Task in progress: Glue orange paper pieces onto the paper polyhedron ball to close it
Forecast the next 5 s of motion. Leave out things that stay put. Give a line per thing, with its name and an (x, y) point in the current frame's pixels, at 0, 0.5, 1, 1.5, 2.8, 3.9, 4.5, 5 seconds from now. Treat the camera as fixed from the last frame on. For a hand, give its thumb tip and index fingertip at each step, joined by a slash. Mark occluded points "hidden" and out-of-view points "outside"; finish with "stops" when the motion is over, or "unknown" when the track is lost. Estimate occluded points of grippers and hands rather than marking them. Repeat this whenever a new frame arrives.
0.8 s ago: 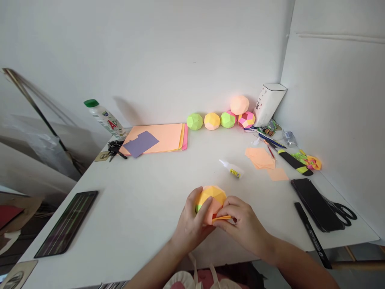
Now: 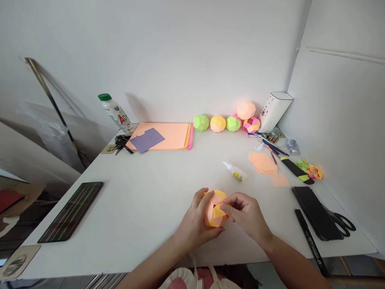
left hand: (217, 227)/(214, 193) (217, 229)/(215, 194) (220, 234)/(218, 202) (220, 233)/(219, 199) (218, 225)/(218, 196) (223, 225)/(219, 197) (223, 229)/(219, 197) (224, 234)/(218, 197)
right hand: (221, 204)/(225, 208) (220, 205)/(224, 208) (222, 208)/(225, 206) (221, 211)/(225, 209) (221, 212)/(225, 218) (219, 215)/(227, 223) (219, 215)/(225, 226) (218, 217)/(225, 225)

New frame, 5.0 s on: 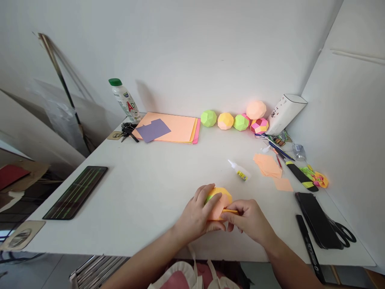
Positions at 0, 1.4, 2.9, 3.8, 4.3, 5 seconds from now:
left hand: (226, 231)/(222, 194) (228, 234)/(224, 202) (227, 235)/(225, 204) (227, 228)/(228, 203) (225, 224)/(226, 200) (226, 226)/(223, 196)
right hand: (220, 214)/(227, 223) (231, 215)/(231, 223) (232, 218)/(236, 221) (230, 217)/(233, 221) (230, 216)/(228, 213) (223, 214)/(228, 221)

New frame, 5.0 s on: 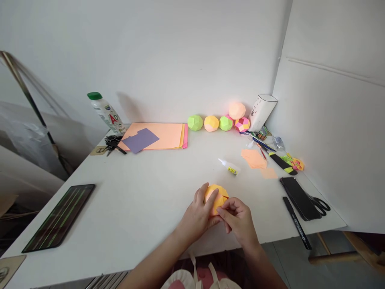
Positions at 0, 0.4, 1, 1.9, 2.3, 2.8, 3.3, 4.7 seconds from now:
left hand: (223, 217)/(217, 191) (223, 216)/(217, 191) (218, 209)/(217, 190) (218, 213)/(217, 190) (217, 212)/(216, 189) (219, 217)/(217, 190) (215, 216)/(217, 190) (215, 207)/(211, 186)
right hand: (219, 206)/(225, 212) (220, 211)/(226, 211) (221, 209)/(228, 211) (219, 206)/(230, 211) (222, 203)/(231, 209) (218, 208)/(230, 212) (218, 208)/(231, 214) (225, 199)/(230, 201)

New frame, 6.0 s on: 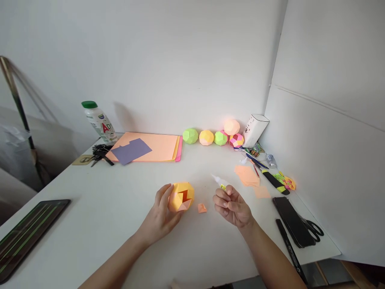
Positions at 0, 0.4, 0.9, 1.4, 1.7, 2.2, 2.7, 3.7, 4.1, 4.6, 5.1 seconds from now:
left hand: (179, 208)/(175, 187) (180, 209)/(172, 186) (176, 216)/(177, 204) (190, 237)/(195, 243) (190, 236)/(197, 241) (186, 235)/(191, 244) (186, 238)/(191, 241) (185, 240)/(186, 246) (183, 243)/(183, 249) (182, 241)/(183, 245) (185, 236)/(189, 244)
right hand: (228, 206)/(229, 197) (238, 218)/(230, 203) (222, 242)/(218, 224) (192, 238)/(198, 234) (193, 233)/(199, 234) (192, 235)/(198, 235) (192, 234)/(199, 232) (192, 232)/(200, 231) (190, 237)/(202, 234) (194, 229)/(206, 227) (191, 232)/(207, 231)

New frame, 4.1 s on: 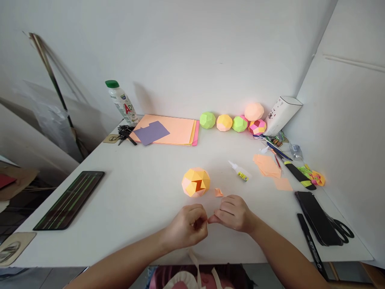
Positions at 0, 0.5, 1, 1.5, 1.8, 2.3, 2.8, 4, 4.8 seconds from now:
small folded peach paper piece: (219, 193) (219, 193) (219, 193) (219, 193) (219, 193) (219, 193) (218, 193) (210, 211) (211, 213)
small glue bottle with yellow label: (240, 172) (240, 172) (240, 172) (240, 172) (240, 172) (240, 172) (240, 172) (240, 172) (257, 176)
left hand: (202, 223)/(202, 228) (202, 221)/(203, 225) (204, 217)/(207, 224) (203, 219)/(207, 224) (206, 216)/(211, 218) (205, 216)/(209, 222) (203, 223)/(202, 228) (211, 214)/(210, 218) (212, 212)/(209, 223)
right hand: (209, 218)/(220, 217) (213, 212)/(224, 212) (210, 214)/(224, 215) (213, 210)/(223, 211) (212, 212)/(222, 213) (212, 210)/(223, 214) (217, 199)/(223, 200) (215, 209)/(217, 213) (253, 181)/(252, 170)

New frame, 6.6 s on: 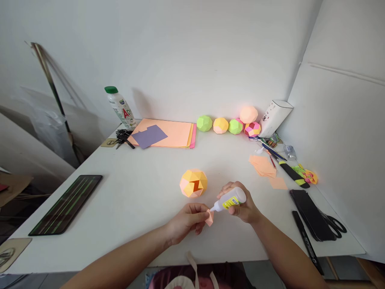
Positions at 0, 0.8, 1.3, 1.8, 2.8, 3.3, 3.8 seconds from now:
small folded peach paper piece: (209, 218) (209, 217) (208, 217) (208, 217) (203, 211) (197, 204) (198, 208)
small glue bottle with yellow label: (230, 200) (230, 199) (231, 205) (232, 206) (235, 193) (237, 204) hidden
left hand: (212, 213)/(208, 221) (211, 213)/(209, 220) (211, 213)/(209, 220) (211, 212)/(209, 219) (205, 212)/(205, 220) (198, 201)/(197, 211) (201, 205)/(196, 216)
right hand: (230, 213)/(228, 198) (229, 212)/(228, 199) (230, 219)/(230, 203) (230, 224)/(230, 206) (248, 187)/(232, 185) (249, 213)/(239, 194) unknown

